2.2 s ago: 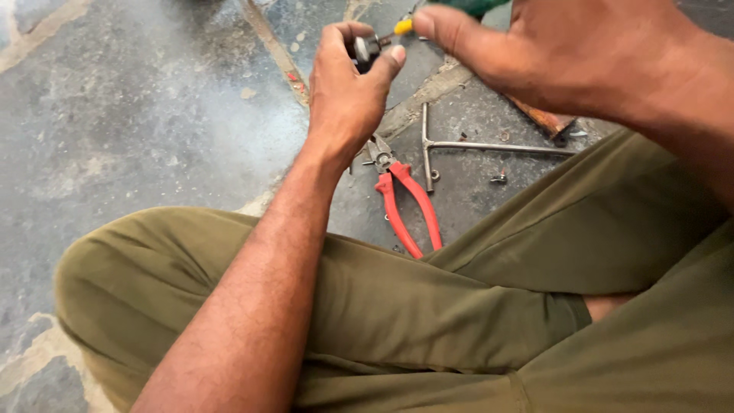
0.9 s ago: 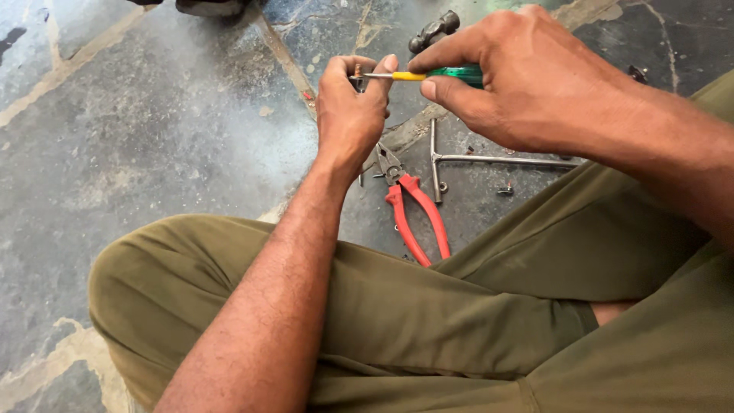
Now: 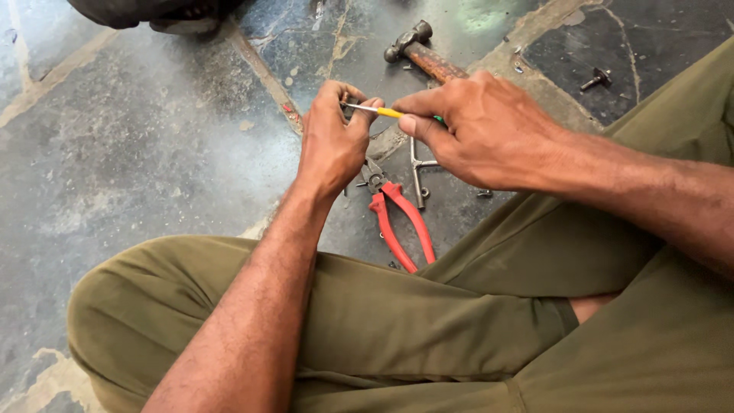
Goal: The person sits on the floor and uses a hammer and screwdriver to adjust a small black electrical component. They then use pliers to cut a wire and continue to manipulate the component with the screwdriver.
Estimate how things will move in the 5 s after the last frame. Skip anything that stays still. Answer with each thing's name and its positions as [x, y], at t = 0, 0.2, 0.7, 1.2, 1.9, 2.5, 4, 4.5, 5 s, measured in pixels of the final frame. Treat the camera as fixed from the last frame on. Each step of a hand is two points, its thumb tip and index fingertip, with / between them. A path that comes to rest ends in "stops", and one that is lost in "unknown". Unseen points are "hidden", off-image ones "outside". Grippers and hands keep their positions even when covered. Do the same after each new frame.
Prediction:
green and yellow screwdriver: [399, 115] [399, 115] [390, 103] [384, 111] [399, 116] [406, 86] [371, 115] [378, 123] [381, 97]
small black electrical component: [347, 109] [342, 106] [325, 98] [333, 106] [337, 101] [326, 94] [324, 109] [335, 117] [317, 108]
left hand: [377, 101]/[358, 102] [373, 94]/[352, 95] [366, 85]/[351, 88] [376, 102]/[355, 105] [365, 103]/[349, 101] [364, 81]/[347, 71] [290, 79]/[332, 89] [309, 83]/[349, 101] [275, 84]/[330, 90]
right hand: [409, 123]/[394, 107] [401, 109]/[394, 120] [403, 117]/[389, 95] [393, 127]/[377, 102] [405, 106]/[393, 146] [400, 97]/[394, 70] [376, 128]/[371, 105] [383, 123]/[401, 144] [384, 108]/[390, 113]

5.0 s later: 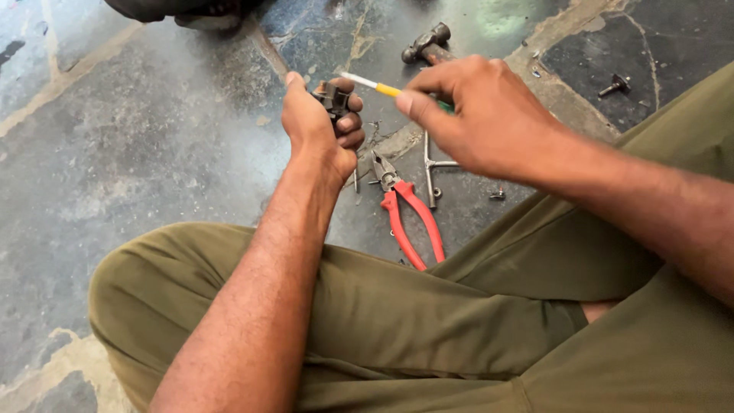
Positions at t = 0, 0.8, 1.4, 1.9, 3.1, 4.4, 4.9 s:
green and yellow screwdriver: [396, 93] [383, 108] [384, 109] [384, 111] [386, 112] [383, 108] [381, 108]
left hand: [291, 78]/[345, 86] [295, 76]/[350, 89] [301, 76]/[355, 90] [305, 78]/[357, 92] [309, 76]/[354, 85] [314, 79]/[334, 76] [310, 78]/[337, 82]
right hand: [399, 103]/[404, 109] [391, 118]/[395, 108] [390, 119]/[398, 107] [388, 118]/[400, 113] [387, 121]/[400, 118] [380, 119]/[399, 117] [377, 121]/[409, 125]

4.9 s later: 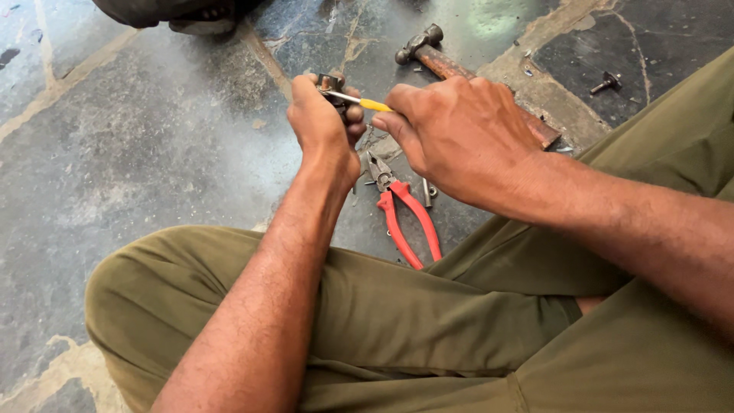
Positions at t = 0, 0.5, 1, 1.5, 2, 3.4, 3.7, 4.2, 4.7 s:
small black electrical component: [333, 93] [326, 93] [318, 90] [324, 89] [329, 89] [313, 90] [312, 89] [321, 90] [319, 87]
left hand: [309, 78]/[335, 82] [302, 79]/[328, 88] [288, 68]/[321, 74] [305, 63]/[331, 69] [310, 67]/[339, 73] [290, 74]/[317, 72] [289, 73]/[318, 71] [297, 77]/[324, 75] [297, 78]/[324, 83]
right hand: [375, 121]/[408, 124] [382, 103]/[388, 150] [380, 116]/[397, 120] [378, 106]/[397, 109] [381, 109]/[400, 110] [377, 109]/[400, 111] [373, 110]/[393, 113] [375, 114]/[397, 117] [376, 112]/[393, 147]

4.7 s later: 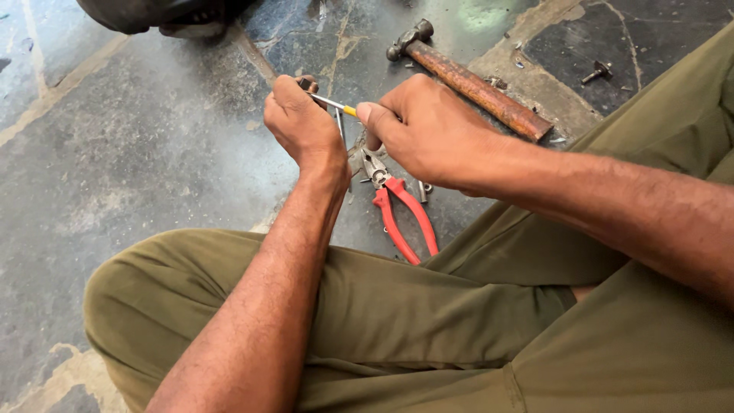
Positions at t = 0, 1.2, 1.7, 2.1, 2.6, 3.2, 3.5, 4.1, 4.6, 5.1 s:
small black electrical component: [306, 87] [308, 93] [310, 92] [303, 90] [301, 88] [294, 94] [291, 90] [294, 92] [286, 93] [306, 102]
left hand: [283, 79]/[311, 84] [286, 70]/[304, 69] [268, 71]/[312, 75] [274, 79]/[307, 77] [267, 73]/[306, 74] [247, 78]/[292, 80] [246, 72]/[292, 79] [258, 76]/[295, 79] [251, 79]/[290, 78] [286, 68]/[295, 82]
right hand: [361, 110]/[381, 144] [368, 113]/[378, 103] [366, 115]/[380, 112] [364, 120]/[381, 133] [358, 101]/[359, 149] [355, 127]/[378, 133] [354, 125]/[372, 126] [358, 125]/[377, 145] [354, 101]/[350, 148] [367, 109]/[377, 148]

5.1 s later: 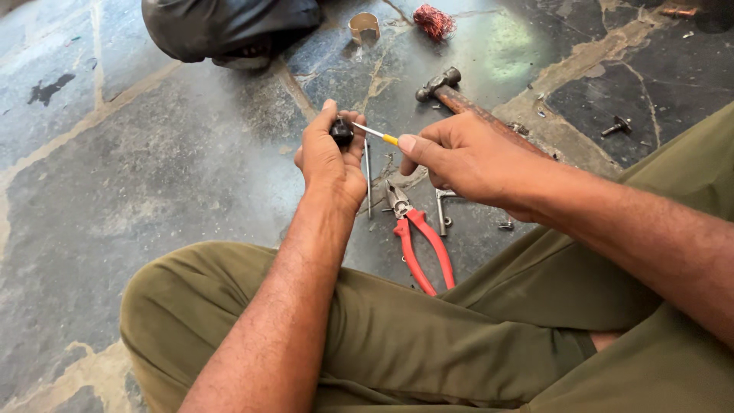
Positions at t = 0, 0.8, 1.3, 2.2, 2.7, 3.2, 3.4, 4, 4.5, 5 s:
green and yellow screwdriver: [392, 140] [399, 138] [411, 132] [402, 139] [396, 135] [384, 134] [407, 116] [398, 139] [409, 99] [428, 128]
small black electrical component: [341, 132] [345, 130] [359, 127] [344, 122] [353, 118] [357, 134] [347, 133] [342, 130] [357, 138] [391, 144]
left hand: [327, 102]/[333, 114] [329, 103]/[343, 107] [346, 84]/[359, 106] [312, 89]/[341, 109] [328, 84]/[352, 110] [316, 101]/[355, 122] [311, 100]/[341, 115] [325, 98]/[339, 112] [340, 97]/[361, 114] [354, 79]/[405, 132]
right hand: [402, 144]/[406, 179] [403, 147]/[408, 136] [422, 145]/[424, 132] [406, 128]/[402, 171] [405, 148]/[419, 145] [404, 153]/[411, 144] [403, 134]/[420, 128] [403, 149]/[413, 145] [409, 112]/[406, 138] [400, 136]/[413, 151]

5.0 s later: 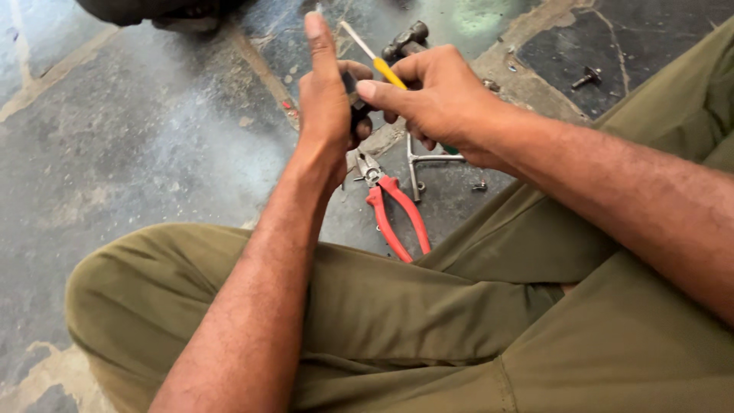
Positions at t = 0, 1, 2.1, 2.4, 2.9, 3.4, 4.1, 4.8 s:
green and yellow screwdriver: [396, 80] [406, 83] [361, 103] [350, 95] [359, 103] [337, 91] [355, 100] [408, 140]
small black electrical component: [357, 101] [357, 102] [297, 98] [297, 98] [308, 95] [296, 87] [308, 95] [275, 104]
left hand: [307, 23]/[372, 88] [303, 29]/[363, 89] [272, 84]/[307, 70] [263, 84]/[313, 70] [297, 69]/[319, 71] [297, 70]/[304, 62] [285, 58]/[304, 75] [239, 83]/[265, 91]
right hand: [365, 91]/[381, 108] [374, 111]/[376, 107] [364, 126]/[355, 89] [365, 123]/[354, 83] [364, 118]/[357, 92] [348, 94]/[322, 85] [360, 113]/[345, 84] [413, 151]/[425, 138]

